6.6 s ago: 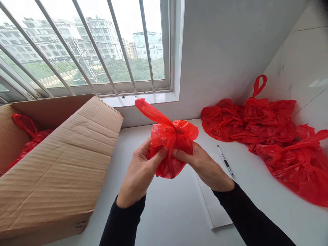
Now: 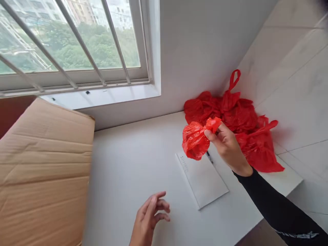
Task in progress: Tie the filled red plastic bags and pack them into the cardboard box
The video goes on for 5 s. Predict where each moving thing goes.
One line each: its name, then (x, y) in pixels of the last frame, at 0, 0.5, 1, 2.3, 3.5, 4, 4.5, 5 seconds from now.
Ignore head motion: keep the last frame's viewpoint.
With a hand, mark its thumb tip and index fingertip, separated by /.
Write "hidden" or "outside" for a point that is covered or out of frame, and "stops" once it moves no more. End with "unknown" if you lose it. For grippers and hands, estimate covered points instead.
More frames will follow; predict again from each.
knotted red plastic bag: (196, 140) (167, 216) (172, 218) (165, 212) (160, 215) (156, 204) (158, 207) (159, 210)
left hand: (155, 198)/(165, 196) (160, 208)/(159, 193) (165, 210)/(163, 197) (160, 214)/(164, 207) (155, 218)/(158, 218) (164, 217)/(160, 202) (160, 212)/(157, 200) (153, 209)/(158, 204)
right hand: (206, 133)/(207, 134) (178, 183)/(171, 173) (176, 191)/(171, 188) (175, 197)/(168, 194) (177, 191)/(167, 185) (174, 199)/(168, 198) (174, 200)/(167, 202) (173, 206)/(167, 206)

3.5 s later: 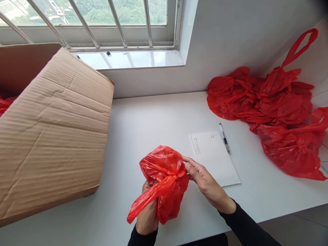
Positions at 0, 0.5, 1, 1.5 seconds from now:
knotted red plastic bag: (166, 179) (163, 170) (165, 173) (165, 175)
left hand: (160, 180)/(163, 181) (169, 182)/(167, 169) (166, 177)/(164, 167) (160, 173)/(164, 170)
right hand: (187, 164)/(176, 157) (182, 170)/(175, 168) (182, 170)/(173, 170) (180, 175)/(174, 174)

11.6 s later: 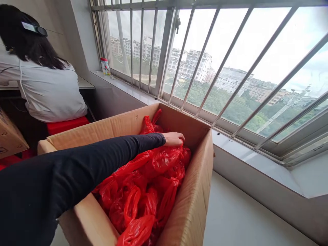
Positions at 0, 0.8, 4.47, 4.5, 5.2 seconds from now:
left hand: (184, 145)/(182, 144) (183, 137)/(183, 135) unknown

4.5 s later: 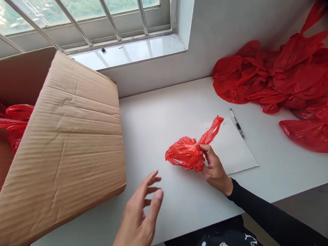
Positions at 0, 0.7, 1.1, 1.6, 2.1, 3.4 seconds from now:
knotted red plastic bag: (186, 153) (187, 180) (193, 177) (196, 184) (188, 175) (190, 184)
right hand: (198, 159)/(195, 150) (196, 161)/(186, 154) (201, 168)/(193, 161) (199, 160)/(189, 160) (197, 165)/(188, 161) (200, 159)/(190, 158)

